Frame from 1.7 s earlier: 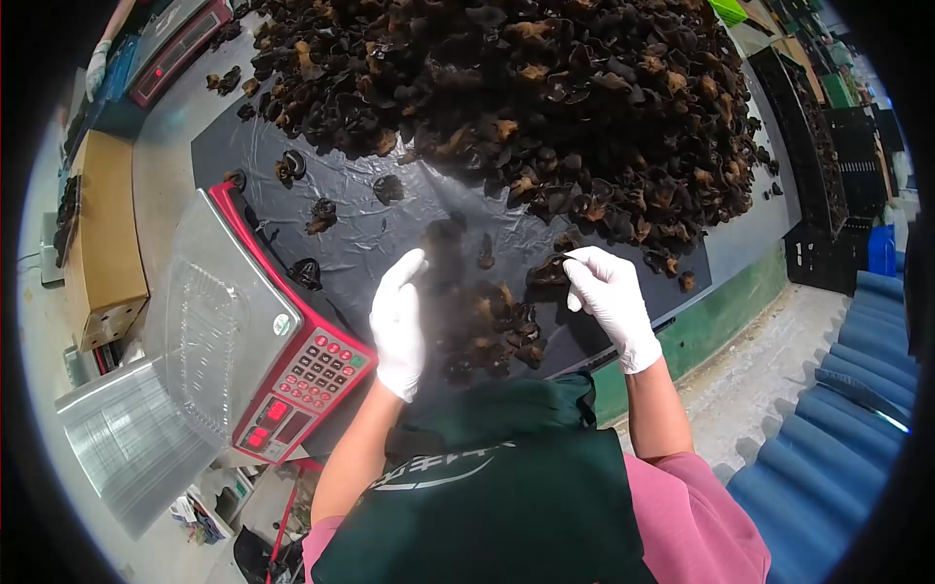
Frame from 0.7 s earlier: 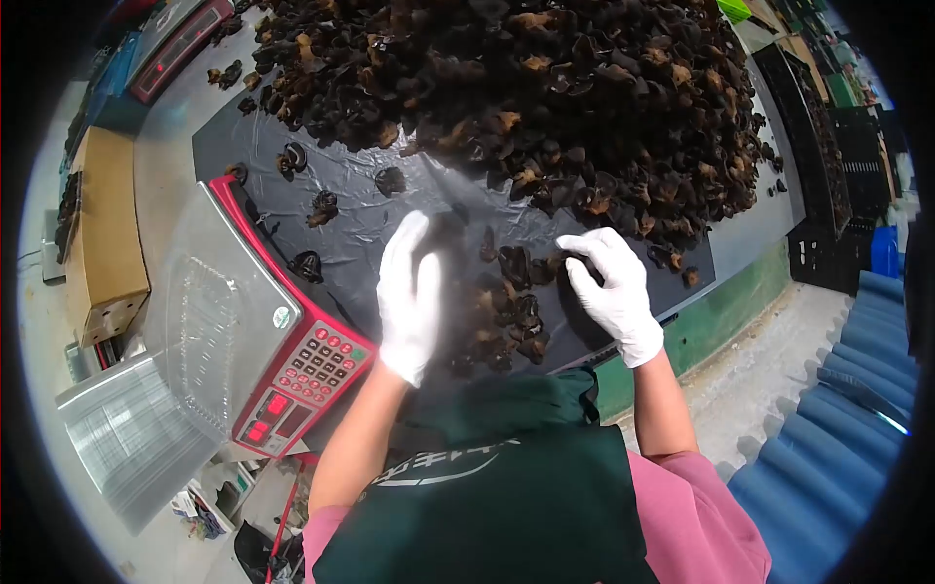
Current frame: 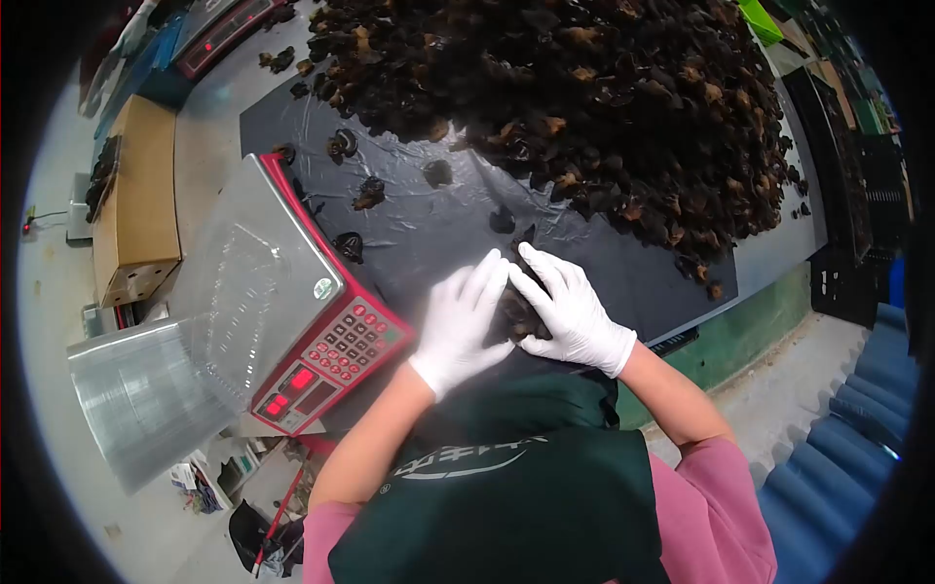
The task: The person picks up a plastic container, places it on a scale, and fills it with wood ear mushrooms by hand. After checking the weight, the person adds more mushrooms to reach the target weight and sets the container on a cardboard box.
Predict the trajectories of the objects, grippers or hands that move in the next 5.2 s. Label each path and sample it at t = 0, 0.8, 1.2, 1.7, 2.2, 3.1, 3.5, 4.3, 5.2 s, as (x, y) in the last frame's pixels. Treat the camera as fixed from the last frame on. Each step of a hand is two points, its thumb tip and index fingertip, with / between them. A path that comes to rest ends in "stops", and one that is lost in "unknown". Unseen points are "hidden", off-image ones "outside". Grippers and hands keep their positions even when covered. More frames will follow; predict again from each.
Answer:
handful of wood ear mushrooms: (514, 310) (241, 295) (236, 305) (244, 303) stops
left hand: (501, 341)/(503, 260) (255, 332)/(176, 274) (244, 363)/(171, 326) (177, 354)/(166, 337) (195, 277)/(195, 265) (217, 400)/(199, 383) (226, 391)/(196, 370) (236, 405)/(205, 391) (224, 381)/(207, 376)
right hand: (528, 332)/(512, 265) (254, 315)/(172, 284) (236, 323)/(177, 284) (201, 248)/(194, 230) (267, 181)/(254, 160) (535, 306)/(519, 279) (533, 253)/(525, 230) (241, 218)/(223, 218) (516, 267)/(500, 265)

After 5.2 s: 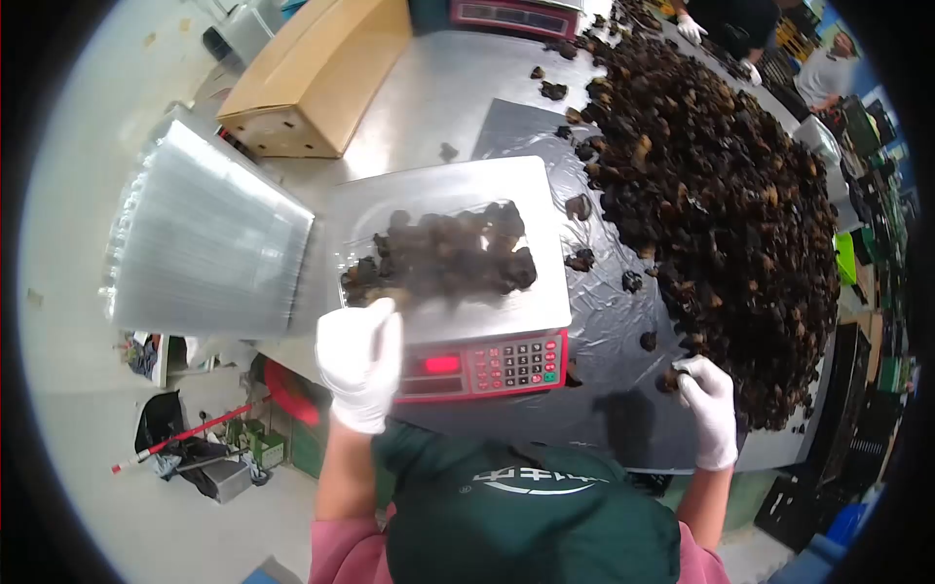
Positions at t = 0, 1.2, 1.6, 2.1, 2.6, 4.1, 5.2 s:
left hand: (387, 319)/(387, 304) (320, 258)/(320, 244) (360, 246)/(360, 241) (329, 272)/(338, 248) (307, 304)/(307, 280) (293, 343)/(293, 327) (314, 319)/(309, 299)
right hand: (680, 379)/(673, 373) (681, 453)/(689, 428) (666, 429)/(675, 397) (648, 347)/(654, 338) (679, 313)/(681, 309) (608, 263)/(590, 232) (632, 399)/(630, 388)

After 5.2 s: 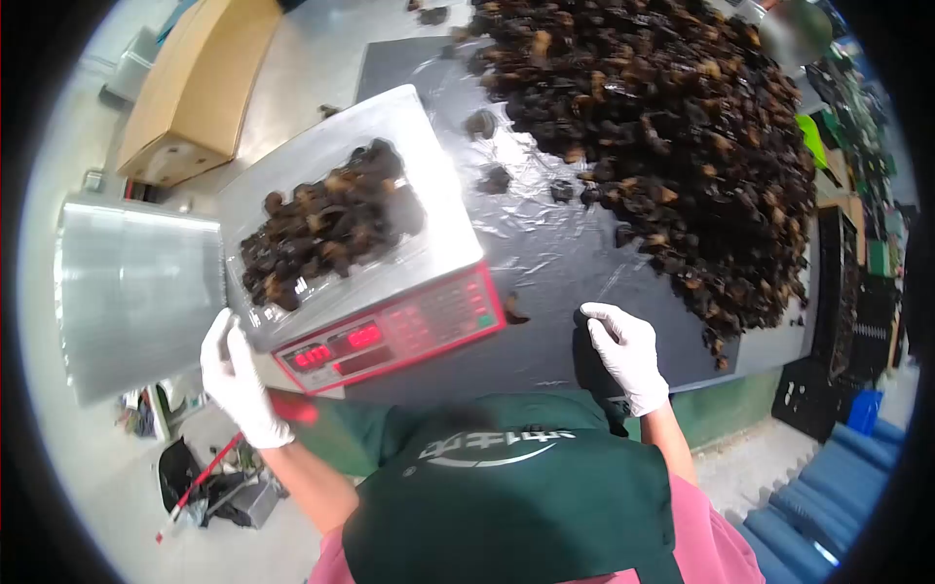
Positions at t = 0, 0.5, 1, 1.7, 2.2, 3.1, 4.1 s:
clear plastic container: (324, 226) (324, 226) (331, 230) (232, 71) (189, 37) stops
handful of wood ear mushrooms: (324, 223) (324, 223) (329, 227) (227, 68) (186, 33) stops
left hand: (231, 331)/(223, 313) (246, 337)/(235, 321) (264, 316)/(259, 307) (141, 154)/(147, 147) (109, 299)/(81, 280) (69, 378)/(74, 397) (298, 333)/(293, 310)
right hand: (591, 325)/(587, 313) (532, 280)/(527, 258) (417, 194)/(433, 190) (264, 22)/(274, 25) (226, 17)/(229, 20) (663, 272)/(647, 260) (505, 180)/(501, 162)

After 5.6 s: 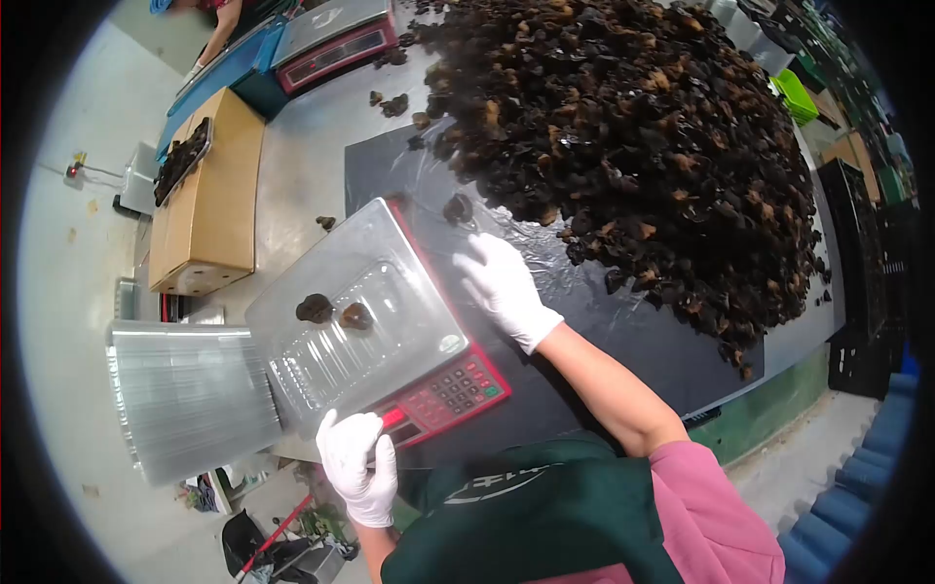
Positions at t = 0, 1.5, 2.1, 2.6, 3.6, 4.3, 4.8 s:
large wood ear mushroom: hidden hidden (655, 361) (651, 358) (710, 428) hidden hidden
left hand: (384, 438)/(379, 424) (569, 388)/(559, 336) (570, 399)/(554, 342) (571, 399)/(560, 346) (573, 400)/(567, 346) (585, 407)/(569, 338) (578, 403)/(567, 344)
right hand: (468, 282)/(458, 253) (593, 385)/(580, 372) (640, 367)/(655, 337) (659, 366)/(659, 360) (709, 431)/(717, 413) (641, 359)/(641, 335) (650, 365)/(659, 334)

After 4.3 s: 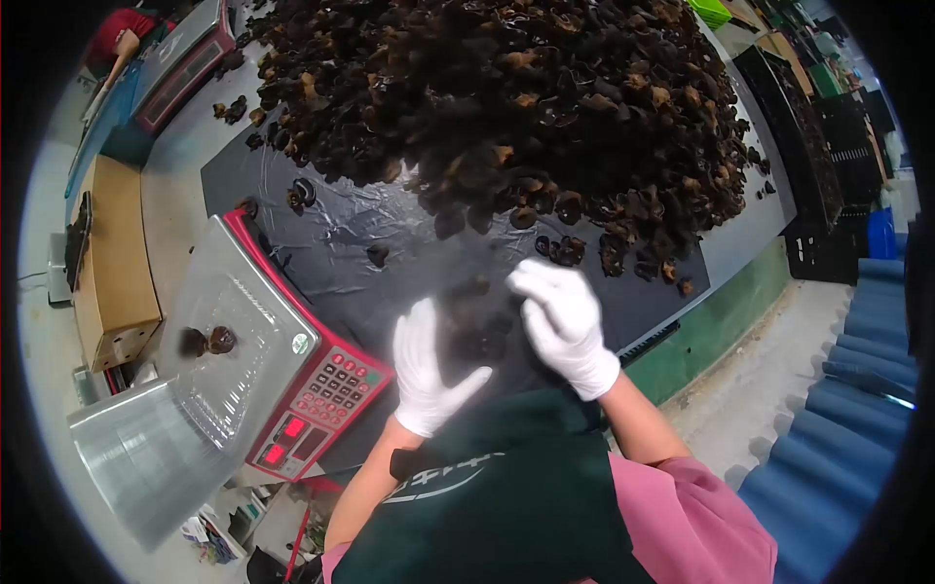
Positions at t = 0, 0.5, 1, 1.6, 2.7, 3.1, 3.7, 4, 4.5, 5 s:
handful of wood ear mushrooms: (475, 321) (475, 321) (490, 308) (508, 309) (508, 309) (508, 309) (498, 299) (466, 314) (487, 323) (487, 323)
right hand: (529, 305)/(517, 278) (544, 310)/(541, 273) (522, 329)/(511, 298) (578, 255)/(581, 225) (704, 268)/(713, 252) (595, 256)/(598, 232) (558, 276)/(561, 241) (504, 335)/(482, 312) (512, 248)/(508, 225) (609, 280)/(606, 263)

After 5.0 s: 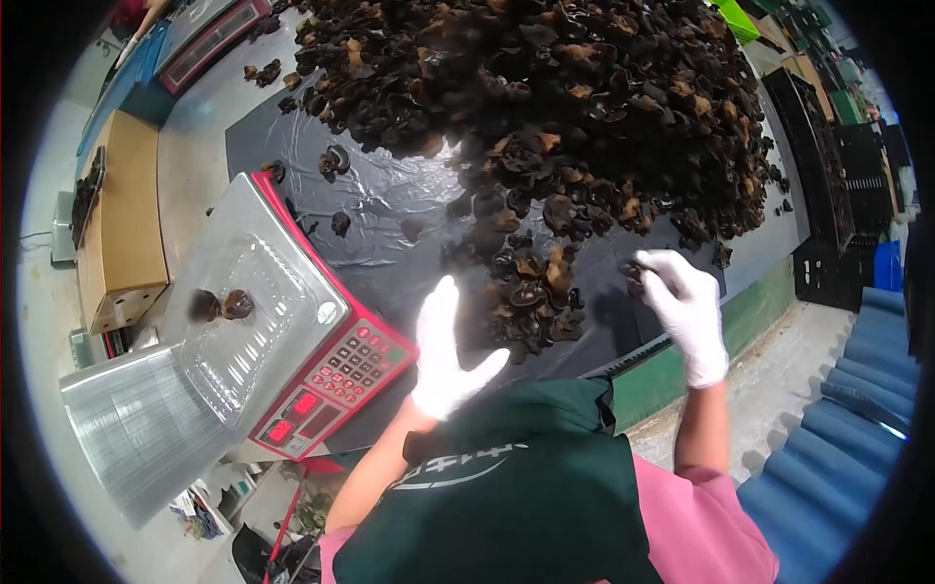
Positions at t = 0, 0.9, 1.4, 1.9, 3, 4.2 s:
handful of wood ear mushrooms: (523, 299) (523, 299) (523, 299) (523, 299) (514, 302) (206, 356)
left hand: (500, 351)/(457, 285) (490, 348)/(473, 302) unknown
right hand: (644, 274)/(642, 257) (612, 284)/(611, 269) (647, 267)/(640, 246) (645, 289)/(651, 261) (522, 285)/(523, 252) (234, 214)/(235, 216)

